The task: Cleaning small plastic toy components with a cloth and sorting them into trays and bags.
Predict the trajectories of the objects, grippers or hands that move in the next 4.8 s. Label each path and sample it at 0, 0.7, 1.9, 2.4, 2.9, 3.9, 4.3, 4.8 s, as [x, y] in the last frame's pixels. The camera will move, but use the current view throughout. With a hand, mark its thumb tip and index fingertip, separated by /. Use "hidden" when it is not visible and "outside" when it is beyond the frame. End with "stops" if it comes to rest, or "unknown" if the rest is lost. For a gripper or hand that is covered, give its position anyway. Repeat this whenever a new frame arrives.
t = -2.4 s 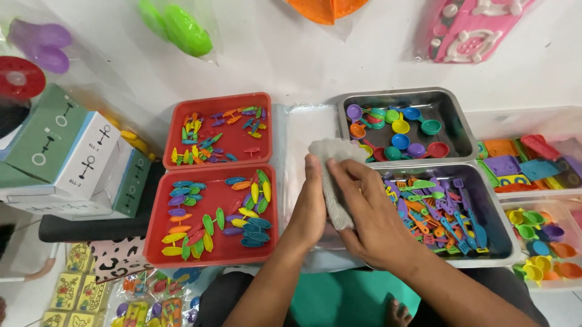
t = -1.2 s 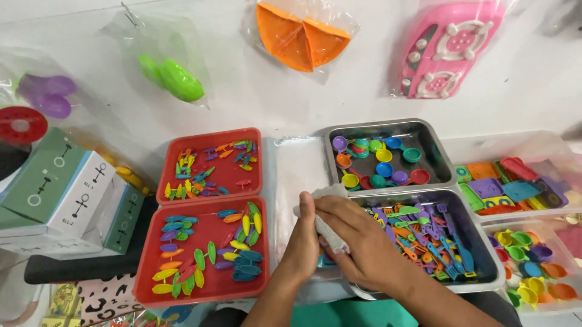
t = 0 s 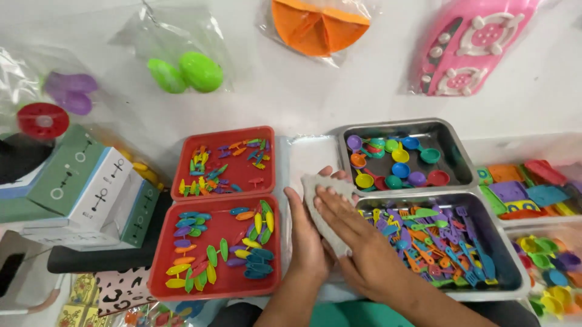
light gray cloth: [327, 209] [320, 203] [323, 204] [308, 228] [332, 193] [308, 237] [326, 201] [326, 221]
small blue toy stove: hidden hidden hidden [284, 195] [285, 196] [288, 199] [291, 201] [293, 203]
left hand: [282, 190]/[329, 170] [273, 182]/[316, 155] [287, 184]/[324, 162] [242, 177]/[275, 146] [302, 188]/[336, 175] [244, 181]/[280, 151] [293, 190]/[336, 167] [258, 173]/[283, 147]
right hand: [347, 259]/[316, 199] [331, 245]/[310, 200] [323, 243]/[311, 196] [324, 268]/[299, 226] [333, 229]/[320, 182] [317, 279]/[294, 238] [326, 231]/[311, 192] [335, 244]/[313, 211]

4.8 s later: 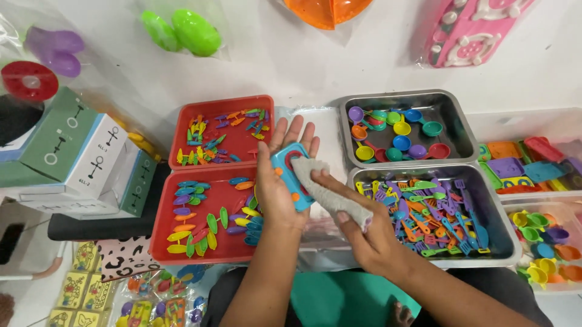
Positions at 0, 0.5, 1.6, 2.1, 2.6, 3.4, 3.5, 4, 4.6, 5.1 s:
light gray cloth: [330, 194] [322, 191] [326, 169] [322, 177] [316, 194] [421, 146] [400, 161] [365, 179] [380, 180] [366, 195]
small blue toy stove: [296, 176] [321, 166] [317, 190] [310, 190] [301, 165] [356, 168] [351, 164] [348, 163] [362, 165] [352, 162]
left hand: [260, 144]/[286, 118] [266, 162]/[326, 126] [290, 154]/[325, 151] [272, 145]/[307, 128] [268, 150]/[303, 143] [339, 161]/[357, 152] [337, 160]/[352, 141] [334, 165]/[357, 147] [347, 170]/[363, 144] [335, 161]/[345, 133]
right hand: [339, 217]/[317, 184] [325, 224]/[309, 179] [329, 207]/[316, 163] [332, 211]/[313, 178] [332, 226]/[307, 191] [428, 143]/[421, 135] [398, 161]/[397, 151] [361, 174]/[351, 166] [375, 168]/[370, 153] [357, 187]/[352, 173]

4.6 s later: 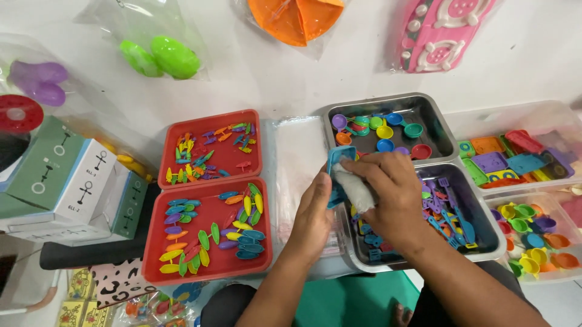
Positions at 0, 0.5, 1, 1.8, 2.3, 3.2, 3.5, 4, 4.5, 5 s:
light gray cloth: [355, 187] [342, 203] [356, 185] [360, 180] [349, 210] [344, 212] [345, 198] [343, 205] [342, 197] [355, 189]
small blue toy stove: [338, 174] [329, 171] [339, 182] [333, 177] [327, 180] [340, 173] [337, 170] [316, 168] [322, 167] [330, 175]
left hand: [322, 179]/[339, 153] [311, 171]/[321, 143] [327, 180]/[338, 153] [315, 174]/[330, 148] [305, 177]/[324, 150] [320, 177]/[335, 154] [314, 173]/[331, 152] [292, 166]/[308, 137] [300, 171]/[311, 138] [310, 173]/[326, 143]
right hand: [349, 175]/[343, 162] [333, 195]/[327, 182] [358, 172]/[346, 160] [360, 178]/[350, 162] [339, 199]/[333, 191] [336, 203]/[329, 188] [337, 186]/[332, 176] [334, 208]/[330, 184] [333, 199]/[329, 188] [344, 183]/[347, 165]

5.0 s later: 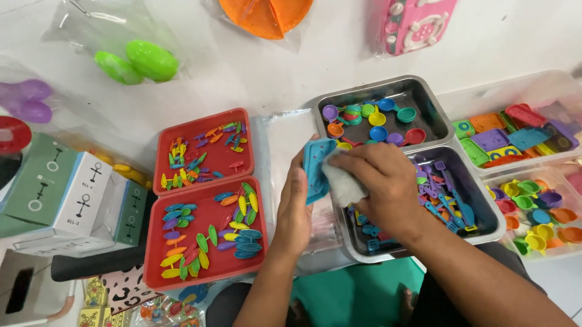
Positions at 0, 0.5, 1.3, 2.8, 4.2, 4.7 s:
light gray cloth: [344, 182] [329, 204] [330, 205] [342, 195] [353, 171] [366, 162]
small blue toy stove: [316, 170] [309, 167] [312, 167] [332, 165] [327, 170] [323, 174]
left hand: [295, 171]/[310, 137] [284, 169]/[301, 137] [285, 169]/[303, 138] [306, 175]/[326, 147] [310, 171]/[325, 146] [320, 159]/[309, 135]
right hand: [333, 177]/[333, 158] [322, 201]/[316, 188] [317, 203]/[315, 187] [330, 187]/[324, 170] [355, 171]/[343, 157] [369, 152]/[369, 141]

